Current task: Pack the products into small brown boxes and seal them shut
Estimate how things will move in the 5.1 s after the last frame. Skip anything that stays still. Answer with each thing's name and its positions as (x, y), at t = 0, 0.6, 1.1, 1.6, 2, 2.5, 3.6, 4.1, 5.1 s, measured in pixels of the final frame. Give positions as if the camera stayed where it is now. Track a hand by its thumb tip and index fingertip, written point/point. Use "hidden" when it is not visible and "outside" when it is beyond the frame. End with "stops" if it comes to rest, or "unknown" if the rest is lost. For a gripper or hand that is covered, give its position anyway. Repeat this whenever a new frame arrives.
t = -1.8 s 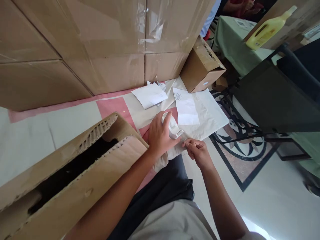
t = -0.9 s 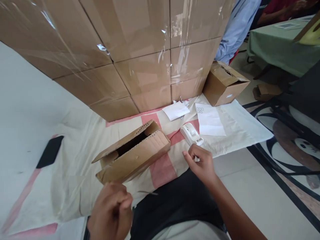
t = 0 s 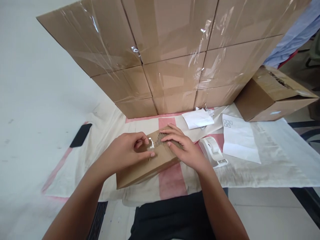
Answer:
small brown box with torn patch: (145, 159) (145, 159) (147, 154) (134, 142) stops
white label sheet: (240, 139) (240, 139) (240, 139) (237, 137) (233, 130) (211, 144) (200, 173) (208, 176) (251, 155)
piece of clear tape: (151, 143) (149, 144) (144, 136) stops
left hand: (154, 152)/(146, 148) (154, 150)/(144, 137) (155, 162)/(147, 143) (162, 154)/(165, 147) (207, 159)/(213, 160) (202, 152)/(207, 148) (195, 164)/(196, 166) (194, 163)/(198, 155) (195, 161)/(200, 164)
right hand: (168, 142)/(160, 144) (168, 143)/(161, 145) (168, 145)/(160, 147) (229, 132)/(242, 122) (229, 136)/(232, 127) (214, 163)/(200, 149) (192, 168)/(193, 150) (200, 167)/(196, 162) (242, 146)/(249, 143)

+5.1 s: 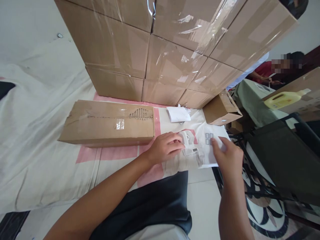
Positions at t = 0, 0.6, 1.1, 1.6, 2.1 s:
small brown box with torn patch: (109, 123) (109, 123) (109, 123) (116, 120) (110, 124)
white label sheet: (211, 145) (202, 135) stops
small white sticker label: hidden hidden (183, 142) (157, 129) hidden
left hand: (182, 148)/(184, 150) (181, 145)/(182, 149) (180, 141)/(184, 141) (119, 129)/(125, 116) (105, 122)/(118, 116)
right hand: (211, 138)/(213, 137) (198, 133)/(199, 129) (186, 143)/(183, 142) (162, 131)/(161, 132) (147, 137)/(147, 140)

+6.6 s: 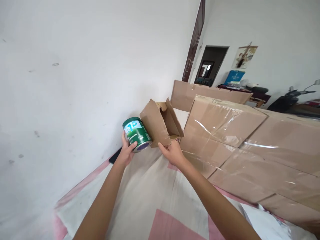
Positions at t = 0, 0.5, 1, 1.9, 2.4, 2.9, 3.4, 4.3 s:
small plain brown box: (162, 123) (198, 199) outside outside outside outside outside outside
green tin can: (137, 134) (144, 220) (175, 222) (276, 233) (276, 235) outside outside outside
left hand: (138, 141)/(126, 131) outside/(123, 207) outside/(153, 200) outside/(239, 218) outside outside outside outside
right hand: (159, 144)/(163, 152) outside outside outside/(254, 203) outside/(256, 202) outside/(263, 212) outside/(257, 235) outside

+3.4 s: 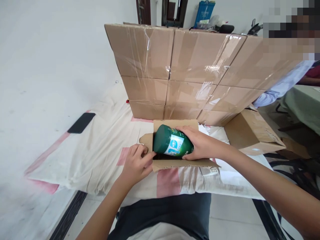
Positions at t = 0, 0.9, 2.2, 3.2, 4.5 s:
green tin can: (173, 142) (170, 149) (174, 151) (174, 151) hidden
left hand: (149, 159)/(154, 154) (152, 160)/(155, 157) (150, 159)/(157, 155) (156, 164)/(139, 150) (158, 152)/(160, 152)
right hand: (183, 158)/(173, 129) (182, 159)/(169, 139) (191, 151)/(188, 147) (197, 148)/(215, 132) (204, 148)/(201, 146)

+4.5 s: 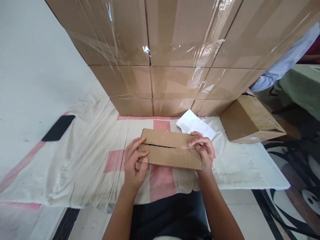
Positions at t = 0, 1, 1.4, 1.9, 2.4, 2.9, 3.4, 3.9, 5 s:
piece of clear tape: hidden hidden hidden hidden hidden hidden hidden (208, 169) (174, 217)
left hand: (145, 156)/(148, 155) (144, 160)/(148, 148) (143, 162)/(146, 149) (143, 161)/(145, 149) (143, 162)/(144, 148) (142, 161)/(145, 150) (142, 161)/(146, 151) (142, 161)/(145, 154) (170, 208)/(169, 197)
right hand: (198, 145)/(195, 143) (209, 156)/(210, 166) (207, 154)/(211, 167) (210, 156)/(214, 169) (212, 164)/(222, 177) (212, 168)/(227, 183) (211, 168)/(227, 182) (210, 168)/(225, 183) (175, 215)/(179, 234)

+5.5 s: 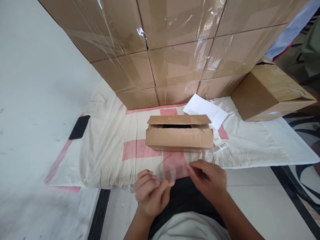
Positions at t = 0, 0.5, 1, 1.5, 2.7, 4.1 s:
small plain brown box: (179, 133) (175, 132) (175, 131) (176, 131) (173, 128) (173, 128)
white label sheet: (206, 110) (206, 110) (206, 110) (206, 110) (220, 118) (219, 114)
piece of clear tape: (178, 172) (153, 131) (155, 124) (157, 125) (161, 129) (161, 129)
left hand: (164, 177)/(165, 183) (157, 139)/(151, 133) (158, 132)/(154, 125) (160, 130)/(157, 117) (218, 143)/(229, 133) (229, 134)/(232, 122)
right hand: (190, 167)/(189, 172) (172, 142)/(171, 124) (172, 141)/(172, 124) (171, 141)/(172, 126) (226, 113)/(227, 112) (242, 123)/(235, 136)

